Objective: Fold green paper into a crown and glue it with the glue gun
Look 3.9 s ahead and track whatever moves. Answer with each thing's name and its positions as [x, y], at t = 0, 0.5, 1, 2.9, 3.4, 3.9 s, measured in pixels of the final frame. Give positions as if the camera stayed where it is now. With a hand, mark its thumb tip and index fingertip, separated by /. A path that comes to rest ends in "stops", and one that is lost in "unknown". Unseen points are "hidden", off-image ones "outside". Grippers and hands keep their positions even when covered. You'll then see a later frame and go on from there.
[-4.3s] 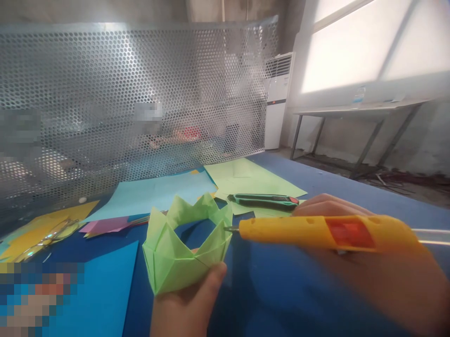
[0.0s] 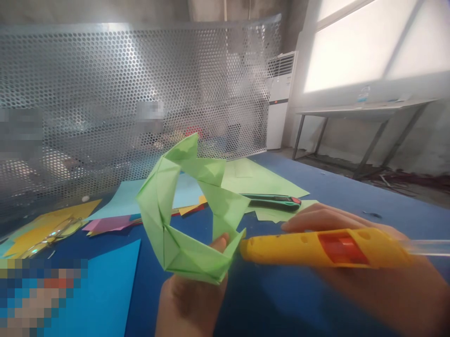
green paper crown: hidden [203, 225] [213, 230] hidden [200, 218] [198, 236]
yellow glue gun: [327, 249] [334, 240] [333, 203] [329, 189] [313, 163] [301, 180]
right hand: [293, 234]/[293, 238] [286, 218]/[292, 218] [297, 218]/[312, 236] [291, 211]/[299, 212] [288, 182]/[299, 184] [304, 179]/[305, 175]

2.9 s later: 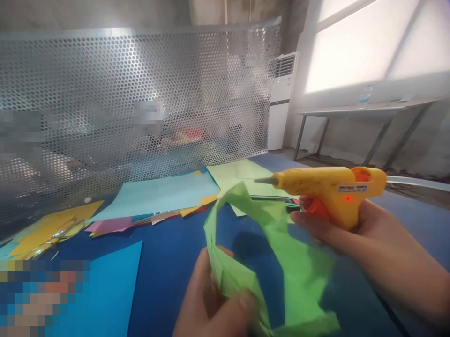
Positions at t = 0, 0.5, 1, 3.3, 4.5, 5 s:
green paper crown: hidden [202, 220] [197, 241] [148, 250] [151, 236] [133, 281]
yellow glue gun: [330, 190] [314, 165] [303, 181] [307, 178] [306, 174] [306, 174]
green utility knife: [271, 201] [271, 201] [271, 201] [271, 201] [260, 202] [272, 186]
right hand: [293, 212]/[301, 213] [290, 183]/[301, 185] [306, 180]/[307, 176] [302, 173]/[303, 167] [267, 208]/[264, 198] [276, 193]/[277, 183]

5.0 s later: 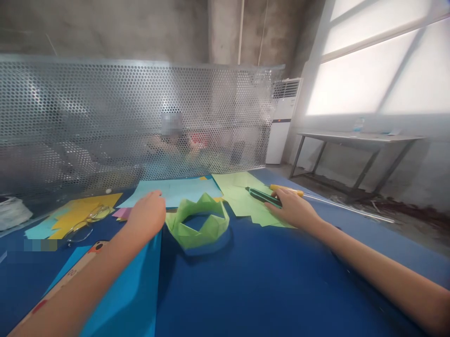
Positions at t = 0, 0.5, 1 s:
left hand: [175, 210]/[170, 201] [170, 218]/[171, 208] [181, 204]/[178, 196]

